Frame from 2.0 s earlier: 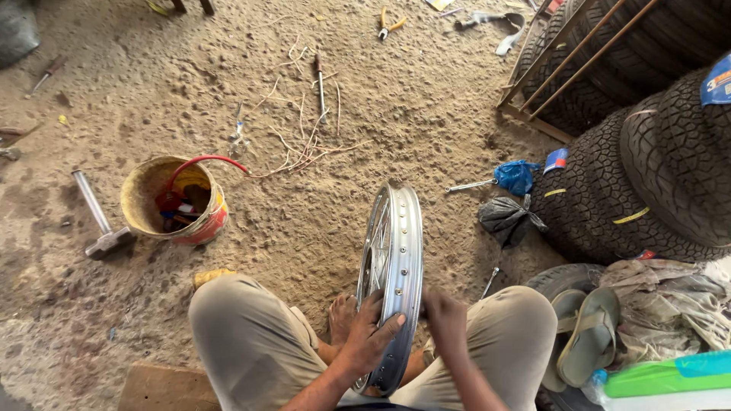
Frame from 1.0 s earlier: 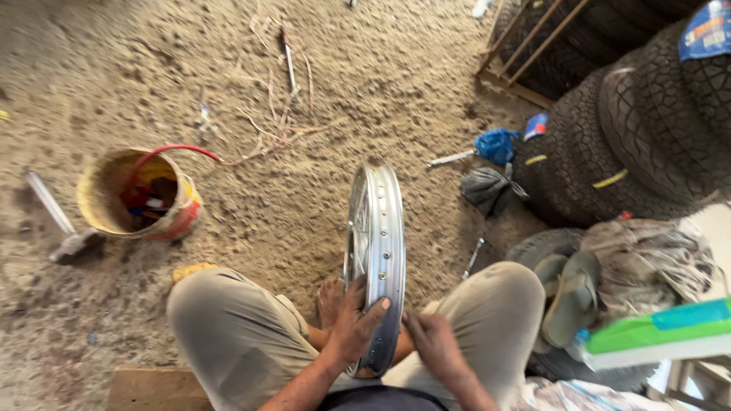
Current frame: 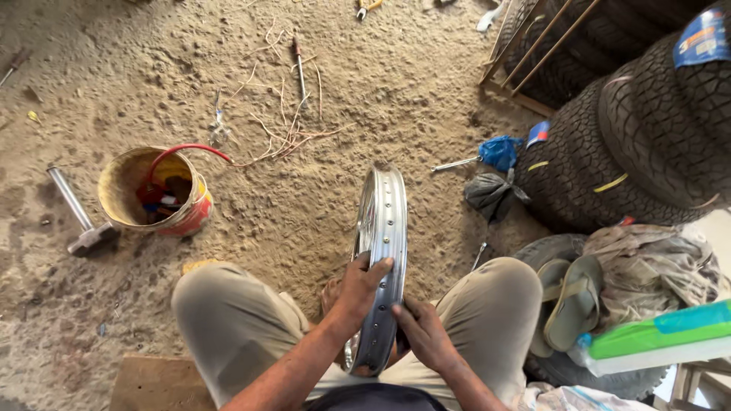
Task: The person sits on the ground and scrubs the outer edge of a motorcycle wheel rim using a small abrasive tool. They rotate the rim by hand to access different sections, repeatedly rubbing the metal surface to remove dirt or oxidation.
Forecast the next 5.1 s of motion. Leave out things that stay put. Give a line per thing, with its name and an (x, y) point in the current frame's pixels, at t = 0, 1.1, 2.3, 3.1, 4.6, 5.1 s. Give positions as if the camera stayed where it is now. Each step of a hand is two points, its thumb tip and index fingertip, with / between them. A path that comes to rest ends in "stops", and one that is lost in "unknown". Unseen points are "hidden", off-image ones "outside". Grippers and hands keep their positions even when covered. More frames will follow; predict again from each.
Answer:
small dark flat metal tool: hidden (411, 259) hidden (411, 283) (402, 280) (398, 286)
left hand: (389, 260)/(391, 257) (383, 282)/(372, 274) (380, 283)/(366, 274) (383, 299)/(369, 286) (367, 285)/(372, 272) (361, 283)/(369, 275)
right hand: (394, 304)/(388, 310) (400, 266)/(402, 256) (394, 291)/(388, 287) (402, 286)/(396, 274) (408, 286)/(413, 291) (406, 289)/(410, 293)

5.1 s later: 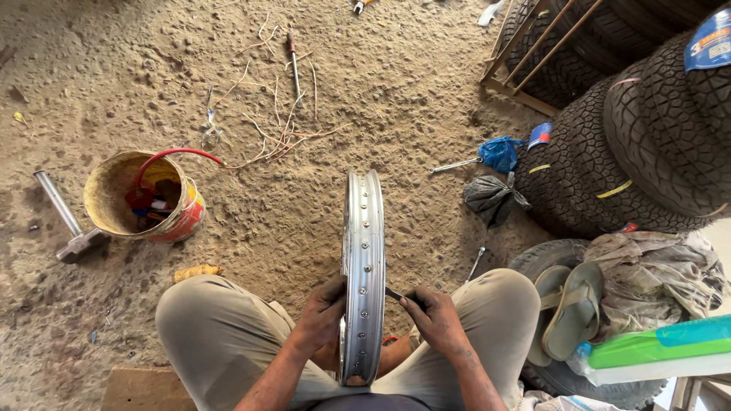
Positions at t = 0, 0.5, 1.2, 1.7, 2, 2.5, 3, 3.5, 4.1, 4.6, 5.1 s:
small dark flat metal tool: (395, 296) (397, 300) (405, 290) (406, 286) (407, 271) (404, 284) (401, 298) (398, 312) (400, 289) (408, 287) (413, 285)
left hand: (356, 294)/(365, 286) (357, 291)/(370, 284) (378, 283)/(365, 283) (379, 285)/(375, 288) (380, 287)/(379, 282) (378, 285)/(375, 288) (381, 286)/(379, 282) (380, 262)/(375, 262) (375, 281)/(372, 270) (383, 280)/(372, 266) (381, 281)/(373, 261)
right hand: (403, 300)/(407, 303) (400, 301)/(405, 307) (396, 292)/(396, 299) (396, 288)/(397, 287) (401, 245)/(397, 248) (401, 290)/(404, 301) (401, 307)/(396, 317) (396, 291)/(382, 299) (390, 290)/(391, 297) (401, 286)/(408, 296) (395, 228)/(390, 234)

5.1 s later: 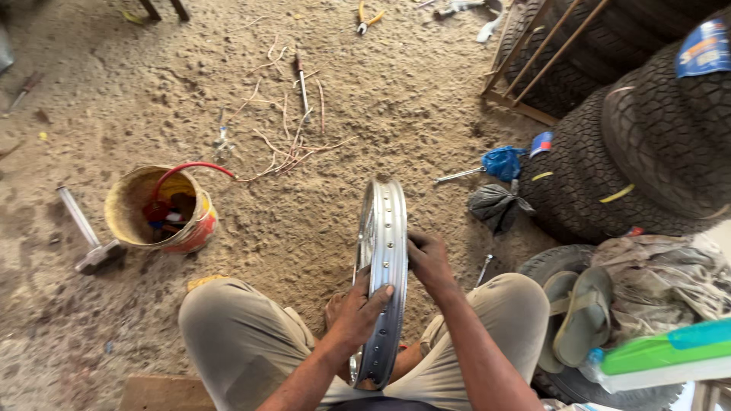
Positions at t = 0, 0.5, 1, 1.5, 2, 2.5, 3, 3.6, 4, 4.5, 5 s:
small dark flat metal tool: (421, 292) (426, 290) (431, 287) (421, 273) (421, 279) (406, 307) (408, 301) (411, 295) (414, 295) (413, 295) (414, 280)
left hand: (390, 289)/(381, 270) (383, 284)/(376, 273) (387, 286)/(383, 273) (388, 284)/(378, 270) (389, 287)/(378, 271) (385, 281)/(378, 272) (387, 283)/(377, 270) (385, 292)/(373, 275) (389, 301)/(371, 283) (388, 302)/(369, 285) (386, 303)/(375, 299)
right hand: (402, 237)/(397, 243) (391, 344)/(386, 360) (411, 288)/(406, 285) (402, 276)/(394, 281) (416, 270)/(421, 275) (398, 302)/(410, 320) (395, 305)/(387, 321) (404, 301)/(403, 298) (412, 299)/(417, 301) (408, 299)/(409, 297) (407, 282)/(418, 274)

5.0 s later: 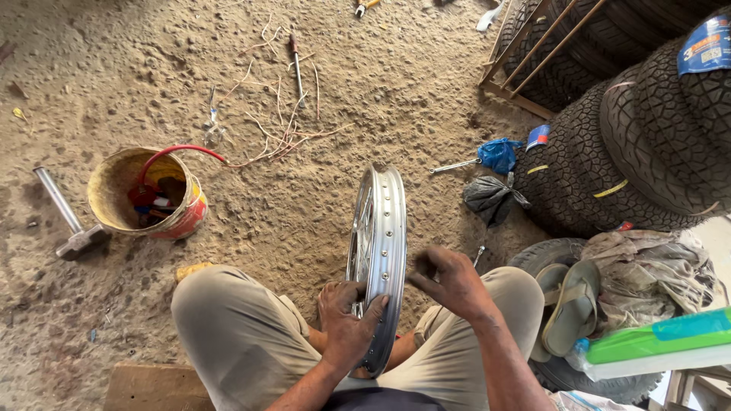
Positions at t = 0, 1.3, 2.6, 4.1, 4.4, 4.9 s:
small dark flat metal tool: (413, 274) (407, 314) (409, 300) (399, 297) (404, 296) (410, 285)
left hand: (386, 297)/(374, 293) (383, 301)/(372, 295) (382, 318)/(372, 304) (376, 261)/(380, 280) (385, 278)/(381, 279) (388, 287)/(381, 294)
right hand: (407, 276)/(418, 268) (395, 314)/(388, 303) (411, 309)/(412, 301) (393, 301)/(399, 303) (391, 298)/(391, 301) (396, 287)/(391, 290)

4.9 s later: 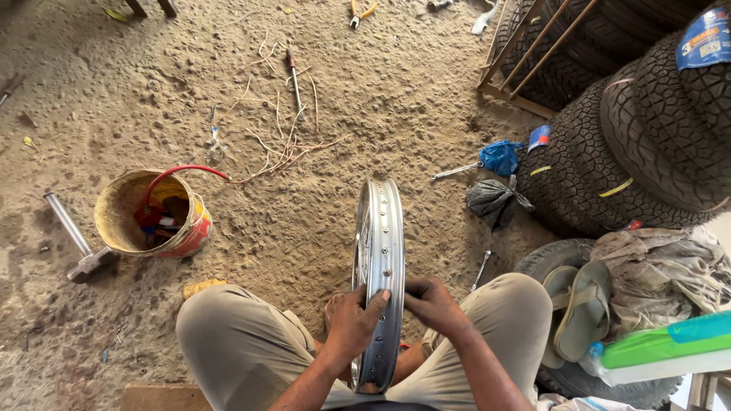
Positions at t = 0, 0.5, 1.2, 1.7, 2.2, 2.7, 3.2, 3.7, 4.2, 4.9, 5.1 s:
small dark flat metal tool: (410, 290) (407, 290) (402, 292) (403, 294) (403, 268) hidden hidden hidden hidden (411, 273) (411, 272)
left hand: (387, 294)/(381, 301) (370, 291)/(377, 282) (369, 291)/(377, 277) (382, 288)/(375, 280) (381, 284)/(381, 284) (384, 286)/(379, 288) (385, 285)/(381, 281) (383, 279)/(381, 282) (391, 277)/(368, 263) (387, 278)/(382, 271) (388, 277)/(383, 267)
right hand: (395, 293)/(391, 296) (413, 285)/(415, 302) (406, 287)/(410, 305) (392, 293)/(396, 305) (397, 240)/(393, 252) (404, 321)/(402, 342) (402, 242)/(392, 250) (381, 337)/(381, 336) (400, 287)/(390, 291) (411, 246)/(415, 266) (396, 221)/(391, 231)

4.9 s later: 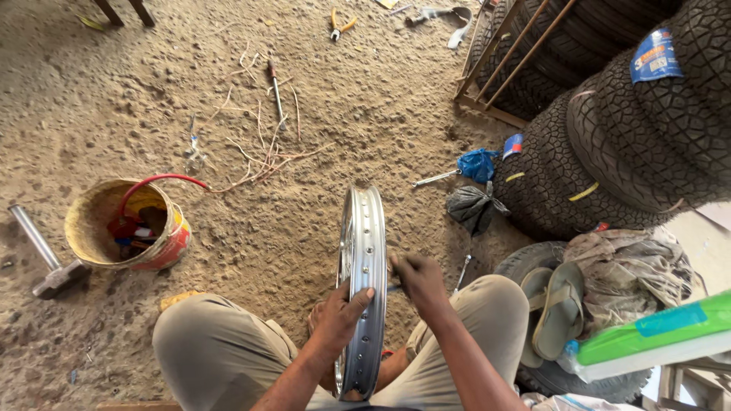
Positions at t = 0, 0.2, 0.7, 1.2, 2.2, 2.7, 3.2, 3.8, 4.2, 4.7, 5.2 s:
small dark flat metal tool: (395, 285) (395, 284) (396, 282) (396, 280) (393, 302) (396, 298) (398, 309) (393, 296) (398, 289) (397, 296) (389, 335)
left hand: (371, 292)/(366, 285) (372, 291)/(367, 280) (366, 289)/(371, 289) (372, 296)/(372, 286) (366, 312)/(353, 302) (370, 317)/(360, 313) (373, 316)/(362, 309) (363, 333)/(356, 314) (365, 335)/(348, 308) (367, 335)/(350, 311) (370, 333)/(365, 322)
right hand: (394, 258)/(399, 278) (379, 233)/(375, 243) (382, 314)/(387, 336) (393, 259)/(393, 279) (381, 304)/(380, 294) (388, 305)/(398, 293) (386, 315)/(389, 310) (390, 297)/(395, 289) (391, 292)/(394, 282) (386, 309)/(392, 300) (378, 344)/(369, 334)

